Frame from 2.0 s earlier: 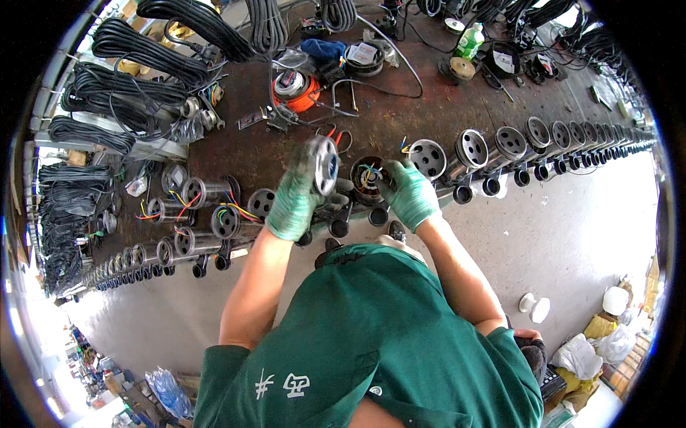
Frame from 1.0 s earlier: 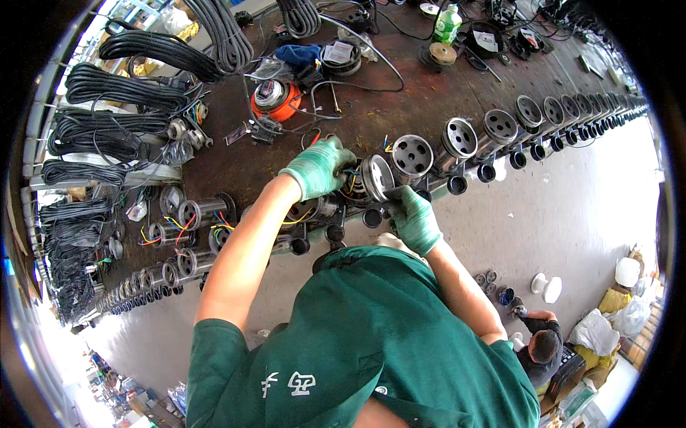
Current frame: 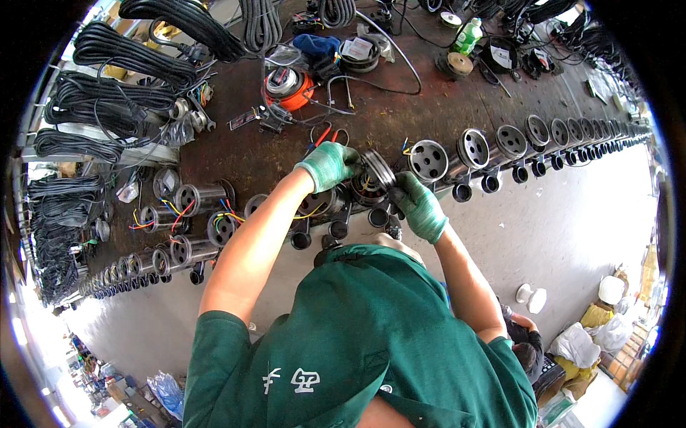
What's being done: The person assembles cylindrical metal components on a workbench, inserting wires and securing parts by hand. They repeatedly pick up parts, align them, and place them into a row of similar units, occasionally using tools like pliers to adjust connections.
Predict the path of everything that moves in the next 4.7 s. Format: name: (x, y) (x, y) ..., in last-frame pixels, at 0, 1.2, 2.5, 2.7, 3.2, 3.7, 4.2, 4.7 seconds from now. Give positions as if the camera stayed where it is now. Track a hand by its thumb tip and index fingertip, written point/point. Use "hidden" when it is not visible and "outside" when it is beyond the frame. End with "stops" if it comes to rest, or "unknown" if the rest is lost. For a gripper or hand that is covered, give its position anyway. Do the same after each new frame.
left hand: (356, 171)/(357, 162) (352, 168)/(356, 164) (364, 188)/(359, 173) (364, 189)/(359, 174) (352, 195)/(344, 179) (351, 196)/(350, 183) (349, 195)/(349, 187) (342, 199)/(338, 188)

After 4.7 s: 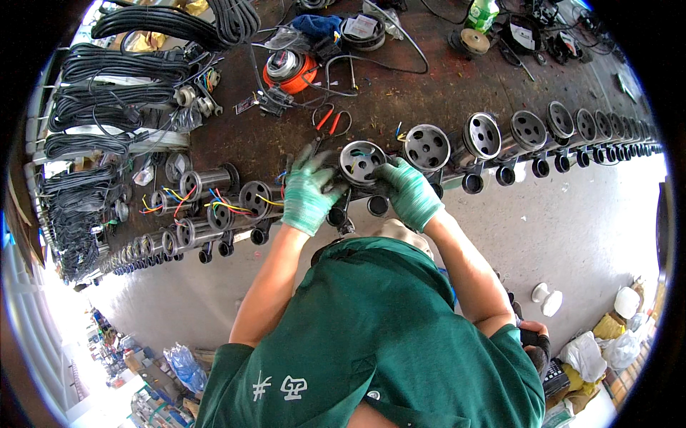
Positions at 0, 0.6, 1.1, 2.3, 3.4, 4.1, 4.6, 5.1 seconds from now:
round metal end cap with holes: (362, 163) (371, 167) (375, 171) (361, 162) stops
round metal end cap with holes: (427, 148) (427, 148) (427, 148) (337, 139) (384, 112) (411, 118) (429, 133) (440, 139)
left hand: (338, 186)/(333, 175) (369, 191)/(380, 142) (361, 194)/(380, 151) (338, 135)/(336, 115) (381, 95)/(381, 102) (411, 138)/(393, 103) (418, 165)/(397, 102) (430, 163)/(400, 100)
right hand: (382, 185)/(375, 174) (391, 189)/(379, 170) (441, 189)/(440, 172) (417, 154)/(406, 138) (410, 143)/(402, 125) (411, 134)/(402, 123) (435, 131)/(428, 104) (438, 137)/(427, 134)

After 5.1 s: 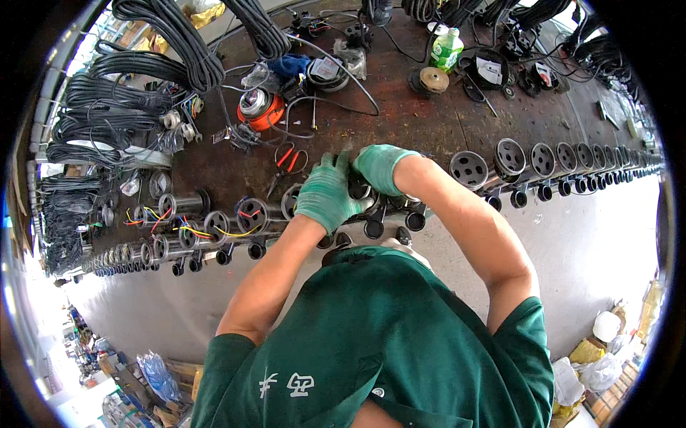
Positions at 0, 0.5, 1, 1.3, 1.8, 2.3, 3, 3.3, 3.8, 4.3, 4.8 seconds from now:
round metal end cap with holes: (358, 187) (363, 188) (371, 190) (376, 192) (391, 189) stops
round metal end cap with holes: (416, 179) (416, 179) (416, 179) (416, 179) (416, 179) (415, 176) (371, 175) (360, 182) (368, 199) (377, 195) (386, 195)
left hand: (367, 204)/(343, 145) (375, 212)/(345, 170) (365, 216)/(363, 168) (352, 220)/(373, 183) (359, 217)/(375, 165) (406, 198)/(404, 149) (378, 187)/(355, 145) (370, 195)/(347, 153) (363, 205)/(351, 175) (365, 199)/(357, 167) (380, 196)/(359, 168)
right hand: (376, 180)/(368, 176) (355, 162)/(350, 157) (400, 142)/(397, 127) (437, 176)/(435, 157) (439, 194)/(437, 181) (415, 171)/(422, 157) (418, 177)/(405, 169) (421, 188)/(399, 183) (402, 179)/(388, 179) (395, 172)/(387, 173) (393, 174)/(383, 167)

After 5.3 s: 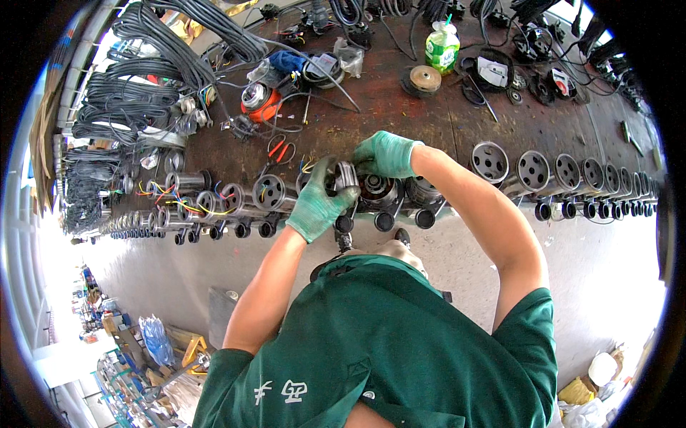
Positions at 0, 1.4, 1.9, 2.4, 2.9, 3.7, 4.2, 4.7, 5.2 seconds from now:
round metal end cap with holes: (343, 180) (374, 179) (381, 180) (377, 180) (372, 183) (372, 180) (436, 179) hidden hidden
round metal end cap with holes: (426, 184) (426, 184) (426, 184) (426, 184) (426, 184) (426, 184) (426, 184) (401, 150) (398, 163)
left hand: (356, 194)/(333, 158) (368, 191)/(362, 162) (375, 173)/(382, 155) (366, 168)/(369, 161) (369, 170)/(372, 163) (368, 177)/(378, 155) (428, 198)/(452, 159) (401, 159)/(389, 123) (389, 158)/(389, 135)
right hand: (364, 172)/(354, 164) (388, 168)/(385, 157) (376, 206)/(406, 164) (367, 200)/(401, 159) (360, 195)/(399, 157) (366, 200)/(398, 155) (465, 223)/(466, 214) (455, 196)/(445, 176) (435, 197)/(436, 187)

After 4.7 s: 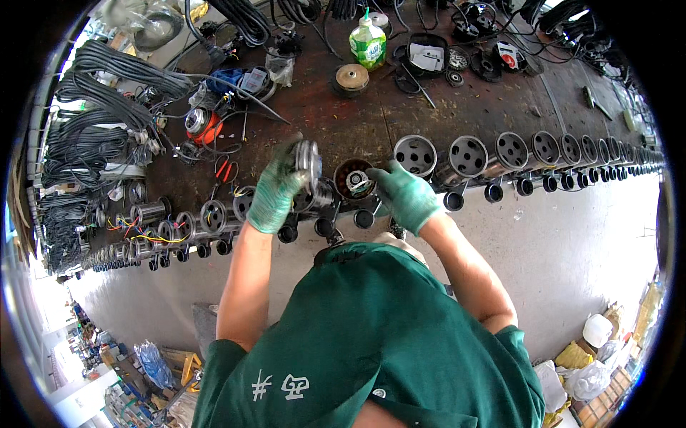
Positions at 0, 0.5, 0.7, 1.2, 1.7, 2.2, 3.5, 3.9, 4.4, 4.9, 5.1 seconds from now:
round metal end cap with holes: (308, 166) (312, 176) (317, 167) (328, 156) (334, 156) (338, 157) (352, 171) (351, 174) stops
left hand: (309, 174)/(303, 137) (304, 172)/(307, 146) (307, 160)/(315, 141) (320, 142)/(328, 130) (333, 150)/(342, 128) (337, 152)/(343, 126) (350, 178)/(353, 135) (348, 181)/(352, 135) (345, 186)/(351, 135) (348, 194)/(350, 141) (344, 186)/(347, 138)
right hand: (385, 194)/(372, 176) (365, 198)/(366, 187) (351, 200)/(351, 189) (339, 204)/(339, 190) (339, 195)/(340, 182) (336, 192)/(342, 182) (335, 193)/(345, 185) (337, 194)/(345, 193) (356, 190)/(360, 173) (363, 189)/(369, 179) (365, 190)/(367, 176)

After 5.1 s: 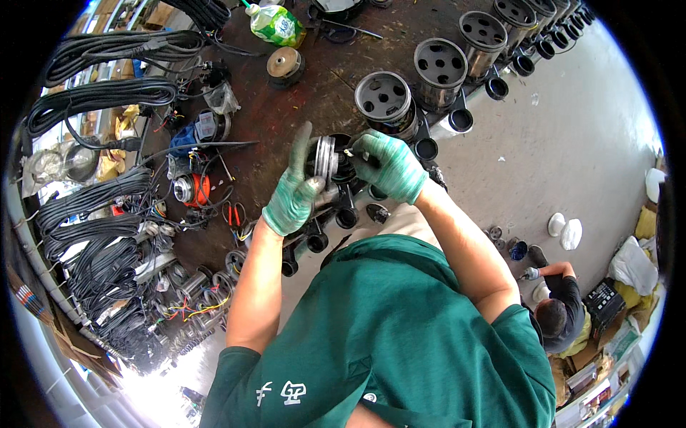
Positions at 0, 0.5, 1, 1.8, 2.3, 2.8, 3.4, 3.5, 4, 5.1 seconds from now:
round metal end cap with holes: (324, 162) (323, 162) (341, 163) (343, 157) (349, 154) (348, 151) (347, 151) (343, 154) (346, 149) (350, 157)
left hand: (324, 178)/(305, 125) (327, 181)/(303, 124) (358, 190)/(322, 123) (345, 178)/(319, 144) (341, 150)/(330, 135) (359, 141)/(348, 123) (353, 146)/(344, 130) (317, 148)/(308, 131) (345, 159)/(332, 143) (366, 178)/(340, 129)
right hand: (358, 163)/(352, 148) (342, 161)/(338, 147) (376, 151)/(370, 133) (367, 162)/(364, 141) (348, 138)/(340, 127) (362, 127)/(341, 122) (358, 125)/(349, 118) (361, 123)/(350, 116) (369, 183)/(355, 158) (431, 143)/(412, 124)

